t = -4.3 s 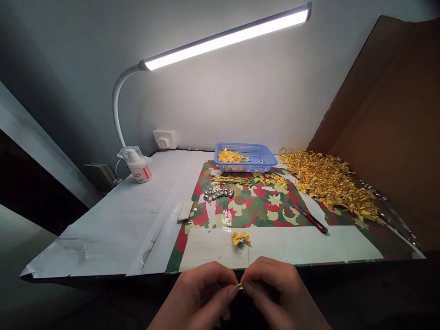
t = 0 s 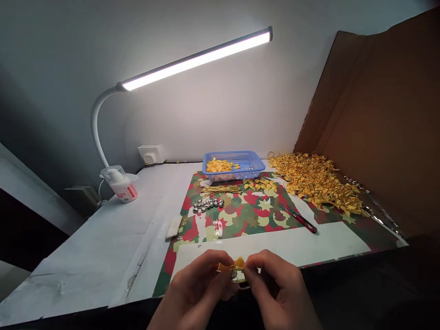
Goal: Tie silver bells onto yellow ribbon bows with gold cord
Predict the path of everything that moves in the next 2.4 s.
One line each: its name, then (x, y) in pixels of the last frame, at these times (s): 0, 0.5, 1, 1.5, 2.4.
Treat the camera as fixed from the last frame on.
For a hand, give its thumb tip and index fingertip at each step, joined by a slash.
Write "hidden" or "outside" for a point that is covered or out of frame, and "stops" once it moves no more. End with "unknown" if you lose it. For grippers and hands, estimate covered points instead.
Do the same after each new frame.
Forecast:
yellow ribbon bow with silver bell: (232, 268) (220, 235) (221, 238) stops
gold cord: (241, 279) (233, 261) (231, 273) (231, 274) (228, 279)
left hand: (233, 268)/(236, 271) (219, 246)/(228, 241) (226, 263)/(226, 283) (221, 272)/(224, 287) (221, 266)/(225, 274)
right hand: (247, 269)/(244, 285) (238, 258)/(240, 273) (236, 275)/(229, 279) (236, 273)/(227, 280) (236, 276)/(230, 291)

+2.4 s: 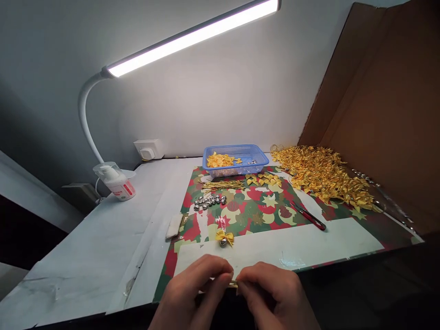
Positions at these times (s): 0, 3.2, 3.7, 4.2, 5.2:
yellow ribbon bow with silver bell: (224, 239) (234, 283) (226, 276) (227, 268) (232, 269)
gold cord: (233, 284) (235, 294) (223, 298) (223, 291) (226, 291)
left hand: (225, 270)/(229, 277) (237, 279)/(235, 280) (230, 275)/(221, 272) (226, 266)/(220, 260) (232, 268)/(223, 264)
right hand: (241, 281)/(235, 297) (286, 220)/(279, 232) unknown

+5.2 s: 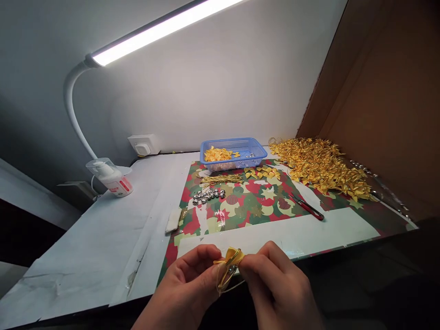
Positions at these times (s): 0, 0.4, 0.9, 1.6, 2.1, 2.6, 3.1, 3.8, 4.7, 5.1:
yellow ribbon bow with silver bell: (230, 260) (231, 263) (234, 270) (233, 274) (233, 271) (233, 269) (231, 271) (230, 274) (237, 270) (237, 270)
gold cord: (225, 281) (226, 285) (229, 289) (230, 299) (230, 296) (229, 295) (228, 295) (228, 299) (235, 302) (235, 299)
left hand: (231, 259)/(222, 256) (230, 260)/(223, 260) (234, 267)/(228, 270) (237, 268)/(230, 272) (235, 266)/(228, 268) (235, 263)/(229, 268) (236, 264)/(229, 268) (236, 267)/(229, 271) (237, 266)/(233, 272) (235, 262)/(231, 267)
right hand: (248, 265)/(238, 278) (250, 263)/(230, 264) (251, 263)/(236, 270) (247, 271)/(234, 277) (248, 274)/(240, 281) (248, 268)/(236, 273) (245, 271)/(234, 273) (242, 272)/(233, 282) (247, 271)/(242, 293) (249, 271)/(238, 285)

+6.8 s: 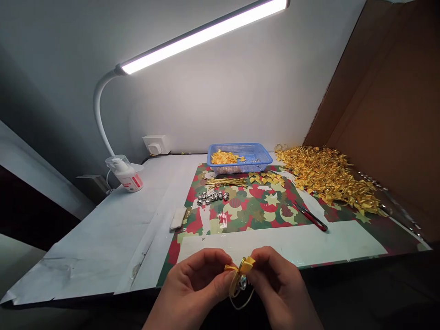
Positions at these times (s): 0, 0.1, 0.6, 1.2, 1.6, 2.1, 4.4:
yellow ribbon bow with silver bell: (241, 270) (241, 269) (239, 275) (232, 278) (231, 272) (234, 271) hidden
gold cord: (236, 295) (237, 295) (234, 300) (229, 297) (225, 290) (230, 289) hidden
left hand: (241, 270)/(234, 268) (242, 269)/(234, 267) (245, 277)/(232, 276) (239, 275)/(229, 278) (234, 269)/(224, 272) (237, 272)/(225, 272) unknown
right hand: (247, 267)/(245, 275) (248, 267)/(248, 272) (258, 251)/(245, 253) (245, 282)/(250, 288) (240, 299)/(244, 308) (251, 282)/(249, 290) unknown

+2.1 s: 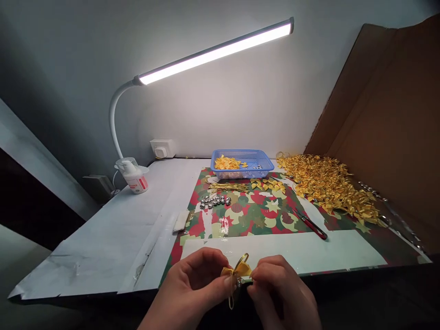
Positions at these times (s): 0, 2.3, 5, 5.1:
yellow ribbon bow with silver bell: (237, 272) hidden hidden (225, 291)
gold cord: (233, 289) hidden hidden (227, 312)

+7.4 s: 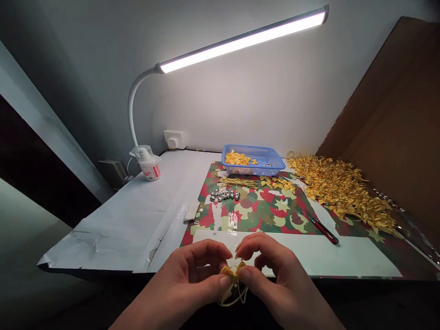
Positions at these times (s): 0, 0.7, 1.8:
yellow ribbon bow with silver bell: (233, 273) (230, 276) (235, 264)
gold cord: (236, 295) (234, 297) (237, 284)
left hand: (243, 276)/(235, 266) (240, 270)/(232, 264) (236, 259)/(230, 260)
right hand: (239, 269)/(237, 269) (243, 274)/(238, 280) (247, 258)/(239, 253)

